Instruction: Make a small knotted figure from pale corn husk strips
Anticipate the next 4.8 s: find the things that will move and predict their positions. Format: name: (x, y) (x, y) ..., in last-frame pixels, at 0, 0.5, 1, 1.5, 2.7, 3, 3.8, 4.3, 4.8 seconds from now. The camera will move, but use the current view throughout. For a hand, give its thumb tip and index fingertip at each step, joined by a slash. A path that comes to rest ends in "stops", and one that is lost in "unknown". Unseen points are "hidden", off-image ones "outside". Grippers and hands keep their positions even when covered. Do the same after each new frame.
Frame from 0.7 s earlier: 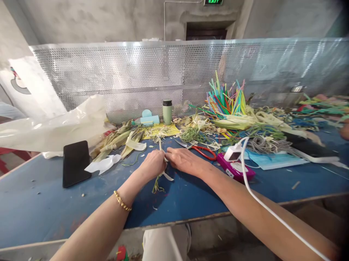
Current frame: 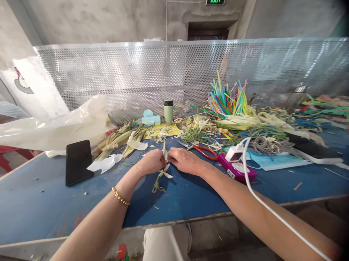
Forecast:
pale corn husk strip: (165, 153) (165, 153) (166, 153) (166, 154) (164, 154) (167, 157) (168, 149) (170, 139) (166, 139)
left hand: (161, 162)/(163, 165) (160, 162)/(162, 165) (160, 161)/(162, 162) (160, 162)/(163, 164) (161, 163)/(165, 164) (160, 160)/(164, 163) (169, 148)/(166, 151) (163, 139)/(163, 144) (170, 142)/(170, 147)
right hand: (170, 159)/(170, 162) (170, 161)/(171, 163) (172, 161)/(170, 162) (173, 161)/(172, 166) (170, 159)/(171, 160) (172, 155)/(172, 159) (172, 147)/(174, 151) (177, 136)/(177, 140) (172, 145)/(172, 150)

